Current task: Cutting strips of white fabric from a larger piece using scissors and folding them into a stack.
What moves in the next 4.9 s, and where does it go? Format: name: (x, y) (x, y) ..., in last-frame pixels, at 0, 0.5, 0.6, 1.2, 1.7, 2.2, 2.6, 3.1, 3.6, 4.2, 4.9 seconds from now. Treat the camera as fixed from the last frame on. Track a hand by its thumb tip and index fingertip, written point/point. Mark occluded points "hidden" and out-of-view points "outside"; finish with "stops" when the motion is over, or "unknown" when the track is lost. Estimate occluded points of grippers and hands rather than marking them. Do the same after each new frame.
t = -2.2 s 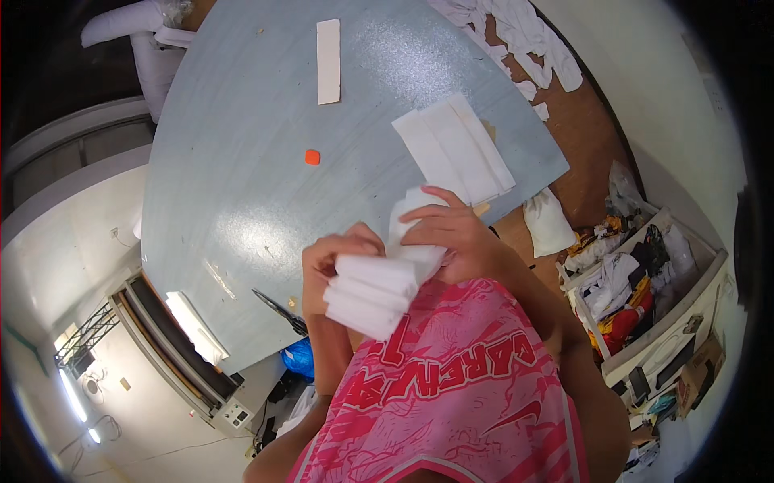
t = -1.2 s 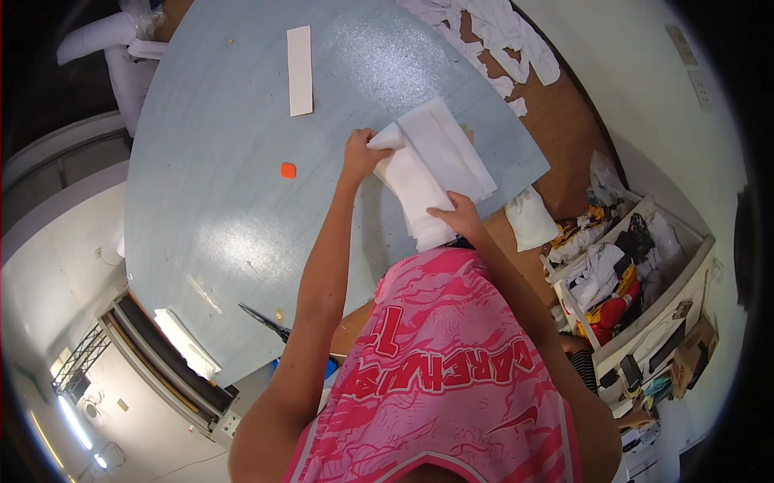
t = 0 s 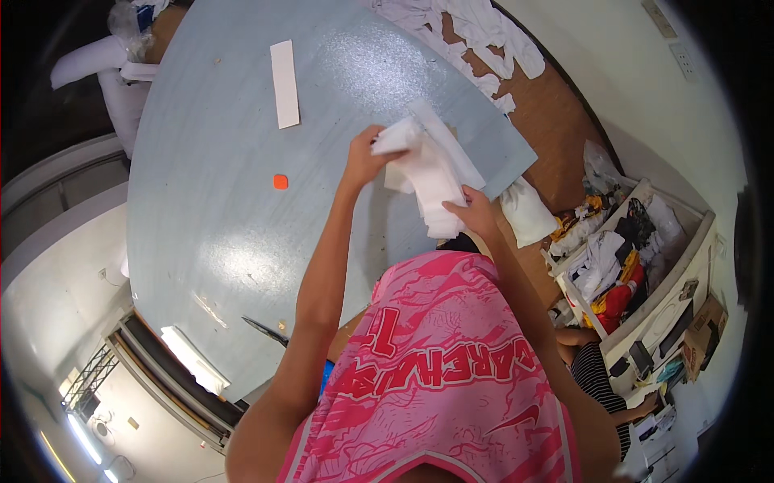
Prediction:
bundle of white fabric strips: (429, 175) (318, 325) (298, 353) (291, 426) (311, 439) (310, 449) (303, 448) (306, 448) (304, 442) (291, 435) (296, 430)
left hand: (401, 155)/(390, 138) (312, 360)/(294, 348) (298, 383)/(277, 374) (286, 439)/(271, 411) (301, 443)/(298, 435) (293, 456)/(291, 448) (282, 455)/(286, 447) (296, 463)/(280, 452) (286, 446)/(282, 435) (267, 453)/(263, 445) (276, 461)/(268, 448)
right hand: (444, 205)/(450, 197) (359, 305)/(346, 288) (331, 335)/(317, 322) (307, 420)/(291, 425) (318, 433)/(308, 439) (318, 436)/(307, 442) (313, 437)/(301, 439) (313, 436)/(298, 435) (314, 439)/(302, 435) (286, 416)/(273, 405) (286, 410)/(276, 387)

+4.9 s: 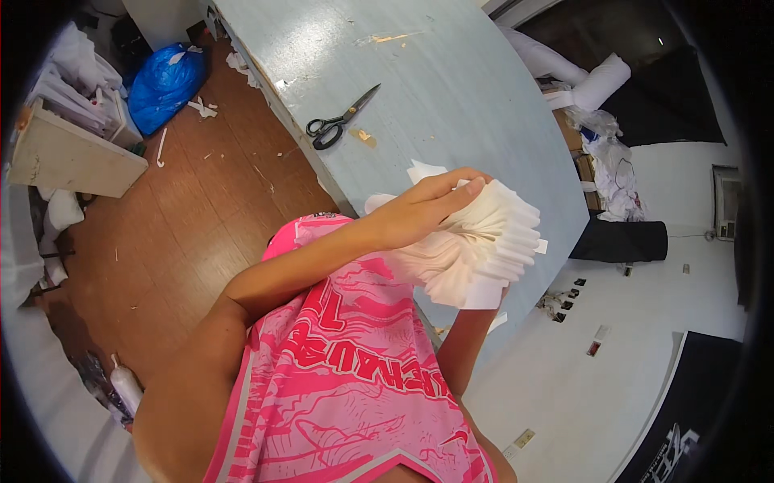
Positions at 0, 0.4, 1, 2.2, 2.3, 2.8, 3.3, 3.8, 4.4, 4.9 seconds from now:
bundle of white fabric strips: (472, 242) (466, 237) (453, 238) (389, 207) (394, 209) (420, 203) (465, 171) (411, 136) (433, 233) (276, 225)
left hand: (479, 185)/(491, 185) (449, 276)/(474, 167) (424, 267)/(466, 176) (414, 182)/(424, 176) (404, 169)/(419, 173) (451, 187)/(458, 169) (502, 140)/(504, 137) (453, 79)/(448, 62) (392, 297)/(438, 303) (247, 272)/(272, 238)
right hand: (499, 245)/(492, 225) (449, 232)/(476, 201) (499, 225)/(478, 197) (410, 232)/(415, 213) (413, 232)/(416, 221) (430, 245)/(443, 233) (485, 212)/(486, 185) (456, 185)/(463, 150) (454, 218)/(408, 198) (330, 185)/(269, 180)

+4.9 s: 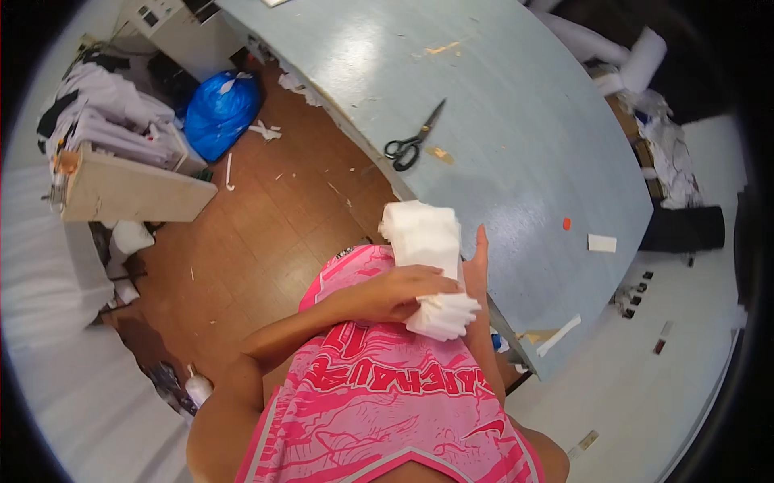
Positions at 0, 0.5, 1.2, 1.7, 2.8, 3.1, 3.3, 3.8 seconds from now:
bundle of white fabric strips: (429, 263) (340, 201) (256, 62) (250, 27) (253, 20) stops
left hand: (425, 311)/(456, 284) (313, 253)/(338, 226) (212, 70)/(210, 64) (221, 18)/(229, 20) (252, 13)/(252, 23) (234, 18)/(233, 26) (230, 14)/(228, 21) (239, 22)/(240, 24)
right hand: (479, 228)/(422, 225) (318, 178)/(313, 181) (214, 44)/(227, 38) (224, 6)/(229, 10) outside outside outside outside

